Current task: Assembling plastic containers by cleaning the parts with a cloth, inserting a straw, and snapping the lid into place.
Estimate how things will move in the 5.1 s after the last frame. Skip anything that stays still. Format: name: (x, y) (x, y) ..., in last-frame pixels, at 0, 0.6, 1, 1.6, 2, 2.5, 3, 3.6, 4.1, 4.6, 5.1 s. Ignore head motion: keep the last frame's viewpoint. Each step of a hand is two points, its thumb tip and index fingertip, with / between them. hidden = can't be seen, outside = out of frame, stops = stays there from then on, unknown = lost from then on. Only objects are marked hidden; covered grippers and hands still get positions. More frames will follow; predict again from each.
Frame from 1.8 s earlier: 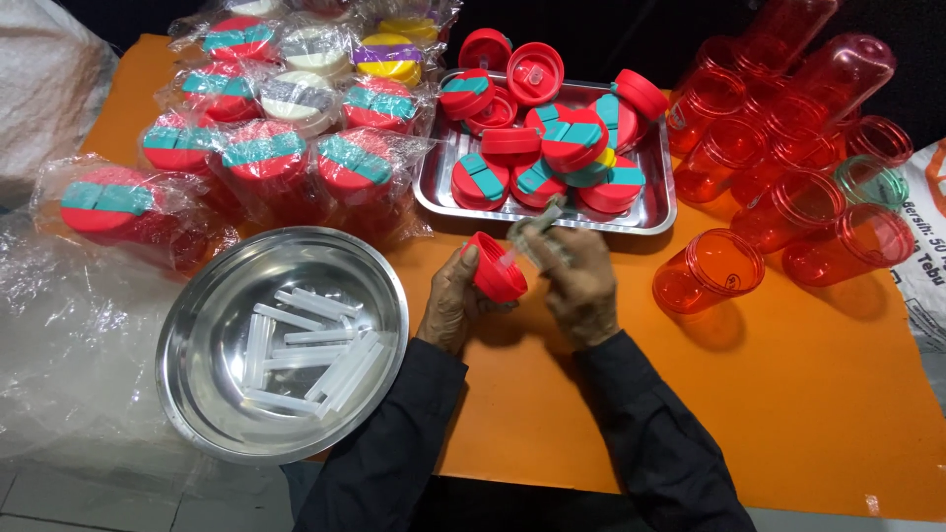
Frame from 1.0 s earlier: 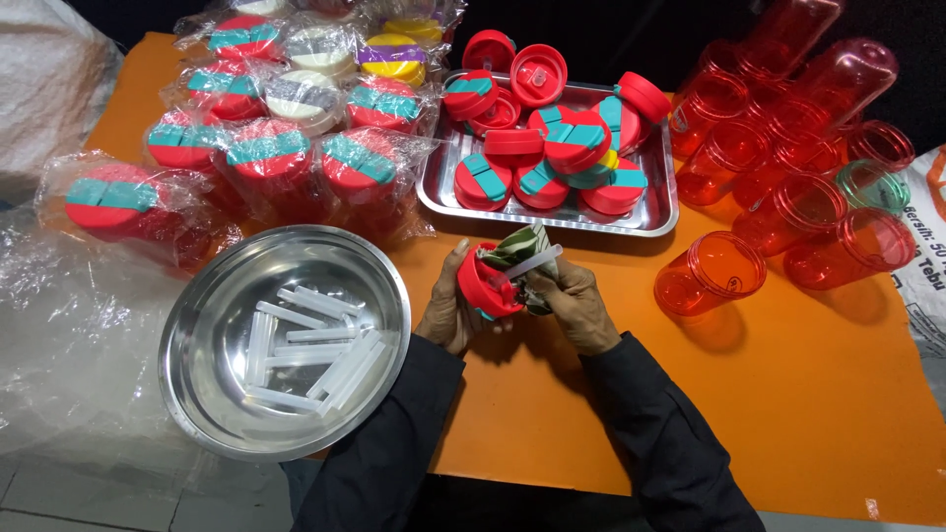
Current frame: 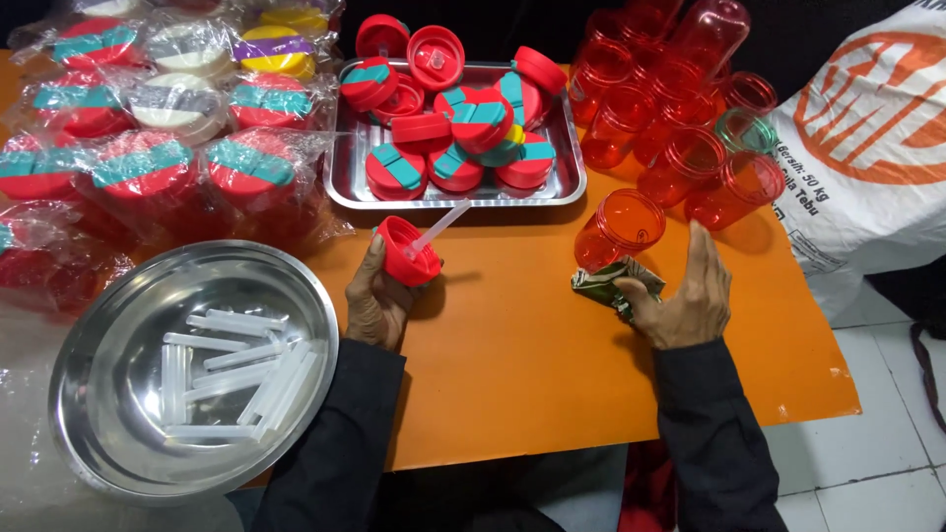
red and teal lid with straw: (408, 251) (399, 250) (383, 221) (470, 218) (470, 222) (462, 224) (457, 222) (460, 220) (451, 215) stops
translucent red bottle: (618, 232) (581, 230) (486, 252) hidden hidden hidden (451, 265) (450, 260) (447, 258) stops
left hand: (376, 236)/(393, 230) (365, 241)/(391, 225) (412, 243)/(357, 174) (495, 247)/(467, 176) (490, 253)/(465, 180) (503, 261)/(442, 178) (498, 263)/(416, 185) (481, 260)/(425, 200) (486, 255)/(427, 200) stops
right hand: (610, 287)/(696, 218) (561, 234)/(609, 184) (462, 268)/(506, 191) (444, 267)/(488, 196) (452, 272)/(484, 193) (463, 279)/(481, 194) (479, 279)/(486, 188) (443, 280)/(441, 185) (458, 271)/(425, 188) (466, 259)/(427, 175) (456, 267)/(434, 186)

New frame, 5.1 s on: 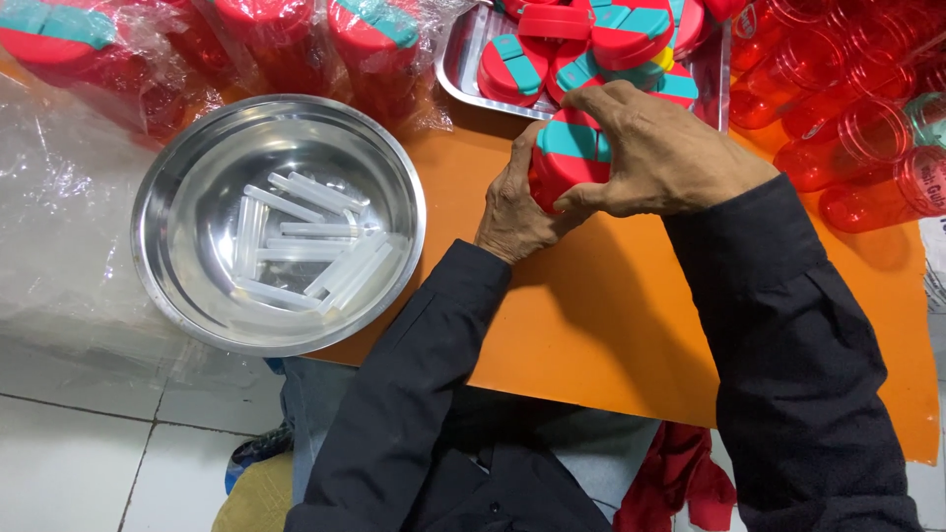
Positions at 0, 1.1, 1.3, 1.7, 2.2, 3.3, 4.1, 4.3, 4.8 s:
red and teal lid with straw: (576, 148) (592, 155) (584, 166) (580, 153) (585, 159) (576, 163) (590, 163) (588, 162) (588, 172)
translucent red bottle: (547, 189) (560, 194) (557, 197) (563, 201) (562, 193) (554, 198) (560, 204) (558, 205) (582, 222)
left hand: (598, 202)/(550, 124) (605, 204)/(534, 113) (605, 208)/(535, 116) (605, 208)/(533, 116) (603, 207)/(536, 116) (595, 214)/(536, 121) (597, 216)/(539, 120) (597, 217)/(541, 126) (566, 221)/(541, 130)
right hand: (562, 209)/(561, 109) (588, 218)/(558, 76) (594, 217)/(548, 114) (546, 170)/(646, 171) (570, 210)/(543, 115) (561, 212)/(570, 113) (577, 226)/(580, 83) (572, 221)/(585, 93) (537, 226)/(597, 159)

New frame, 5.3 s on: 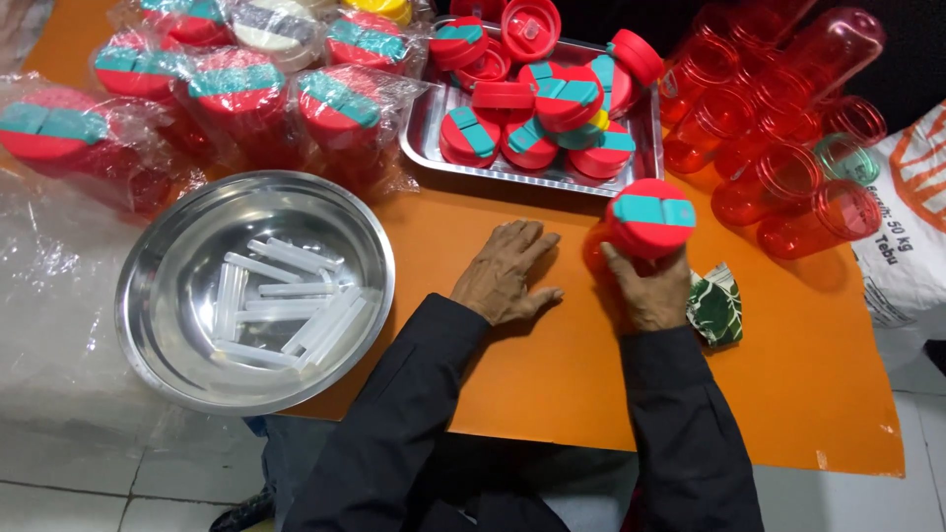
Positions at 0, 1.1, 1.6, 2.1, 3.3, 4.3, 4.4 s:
clear plastic bag: hidden hidden hidden outside (47, 168) (404, 244) (410, 245)
left hand: (561, 292)/(558, 239) (486, 392)/(484, 379) (53, 408)/(5, 410) (95, 259)/(63, 243) (177, 284)/(187, 279) (263, 205)/(259, 198) (275, 203)/(267, 196)
right hand: (603, 252)/(660, 218) (551, 300)/(560, 278) (294, 378)/(283, 323) (250, 354)/(242, 314) (277, 278)/(285, 204) (501, 239)/(479, 244) (506, 243)/(504, 224)

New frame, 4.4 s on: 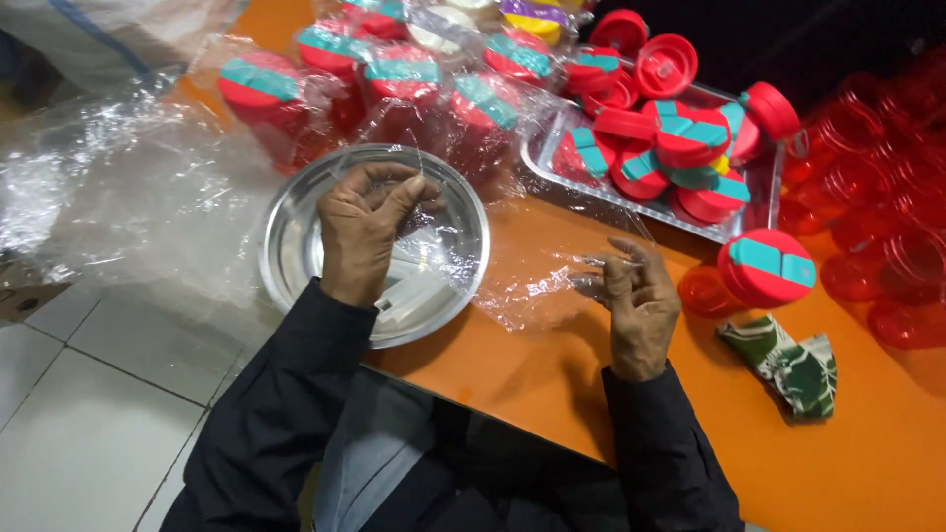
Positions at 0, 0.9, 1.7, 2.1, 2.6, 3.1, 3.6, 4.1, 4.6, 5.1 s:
red and teal lid with straw: (769, 266) (769, 266) (769, 266) (769, 266) (769, 266) (769, 266) (769, 266) (769, 266) (755, 265) (800, 249)
translucent red bottle: (711, 288) (711, 288) (711, 288) (711, 288) (711, 288) (711, 288) (711, 288) (711, 288) (707, 290) (730, 271)
clear plastic bag: (525, 236) (539, 274) (539, 274) (546, 296) (550, 304) (539, 356) (544, 379) (547, 374) (562, 370) (573, 357)
left hand: (422, 174)/(414, 168) (522, 373)/(530, 371) (507, 377)/(496, 363) (499, 372)/(490, 365) (491, 364)/(467, 341) (511, 304)/(538, 254) (550, 310)/(559, 311) (560, 308)/(557, 299) (567, 291)/(572, 301) (570, 273)/(578, 289)
right hand: (613, 255)/(612, 238) (605, 291)/(605, 291) (598, 362)/(592, 330) (609, 358)/(600, 335) (604, 382)/(609, 347) (581, 445)/(587, 410) (575, 334)/(586, 298) (694, 311)/(742, 275) (739, 323)/(763, 224) (757, 281)/(816, 213)

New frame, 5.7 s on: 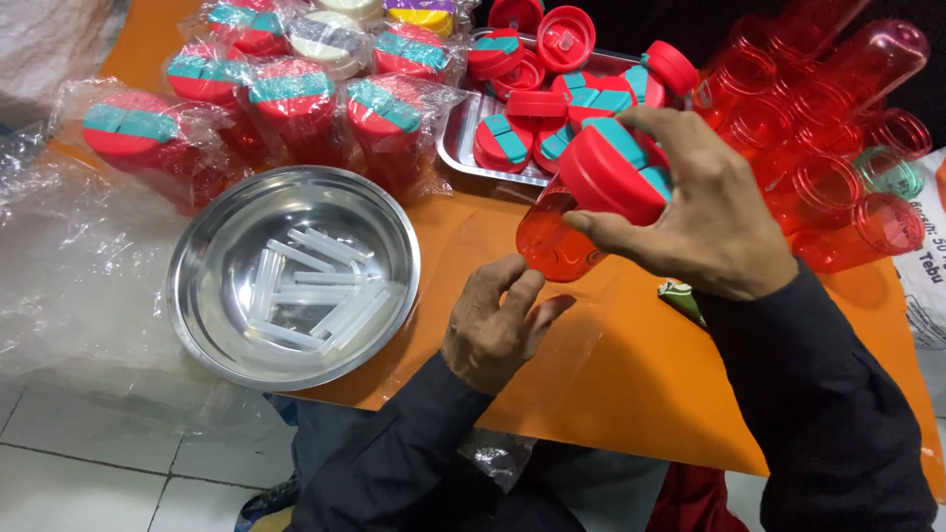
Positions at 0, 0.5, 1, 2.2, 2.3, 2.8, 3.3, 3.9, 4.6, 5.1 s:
red and teal lid with straw: (618, 168) (586, 173) (566, 179) (558, 197) (567, 189) (553, 209) (553, 213) (543, 252) (531, 240) (523, 256)
translucent red bottle: (560, 233) (538, 234) (533, 244) (519, 235) (522, 242) (529, 273) (518, 262) (518, 290) (515, 288) (512, 301)
clear plastic bag: (525, 355) (530, 324) (525, 325) (538, 305) (535, 307) (534, 305) (533, 292) (542, 274) (530, 257) (538, 241)
left hand: (570, 291)/(540, 277) (579, 268)/(499, 189) (589, 270)/(488, 176) (588, 275)/(474, 151) (569, 298)/(491, 153) (570, 276)/(508, 147) (560, 289)/(516, 175) (562, 316)/(508, 202) (492, 229)/(490, 221) (505, 177)/(473, 197)
right hand: (574, 223)/(620, 114) (553, 226)/(577, 117) (533, 238)/(564, 138) (535, 254)/(535, 141) (540, 248)/(539, 135) (543, 277)/(515, 164) (540, 269)/(512, 166) (580, 211)/(568, 216) (598, 201)/(589, 192) (622, 166)/(630, 167)

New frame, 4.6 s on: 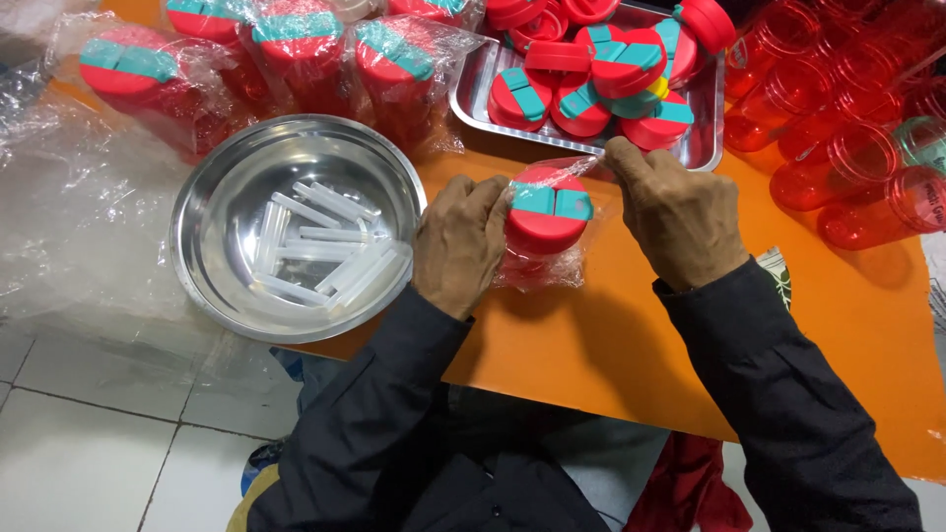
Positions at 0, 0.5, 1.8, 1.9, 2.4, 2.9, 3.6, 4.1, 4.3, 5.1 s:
red and teal lid with straw: (548, 207) (540, 224) (543, 236) (547, 236) (560, 229) (558, 206) (559, 190) (555, 198) (560, 200) (568, 201)
translucent red bottle: (529, 257) (526, 270) (524, 265) (523, 259) (527, 255) (540, 248) (533, 237) (530, 243) (534, 243) (543, 248)
clear plastic bag: (547, 225) (556, 208) (551, 220) (551, 221) (566, 210) (578, 189) (579, 178) (576, 182) (581, 182) (584, 188)
left hand: (508, 194)/(505, 186) (526, 137)/(490, 158) (530, 133)/(534, 135) (535, 124)/(534, 133) (544, 119)/(543, 132) (521, 276)/(497, 173) (516, 272)/(502, 200) (540, 267)/(506, 208) (528, 272)/(506, 205) (555, 283)/(490, 187)
right hand: (622, 167)/(614, 157) (652, 129)/(661, 131) (569, 286)/(580, 235) (572, 249)/(546, 214) (563, 252)/(559, 215) (595, 242)/(590, 196) (551, 254)/(584, 177) (574, 271)/(585, 185) (579, 258)/(571, 176) (629, 176)/(596, 161)

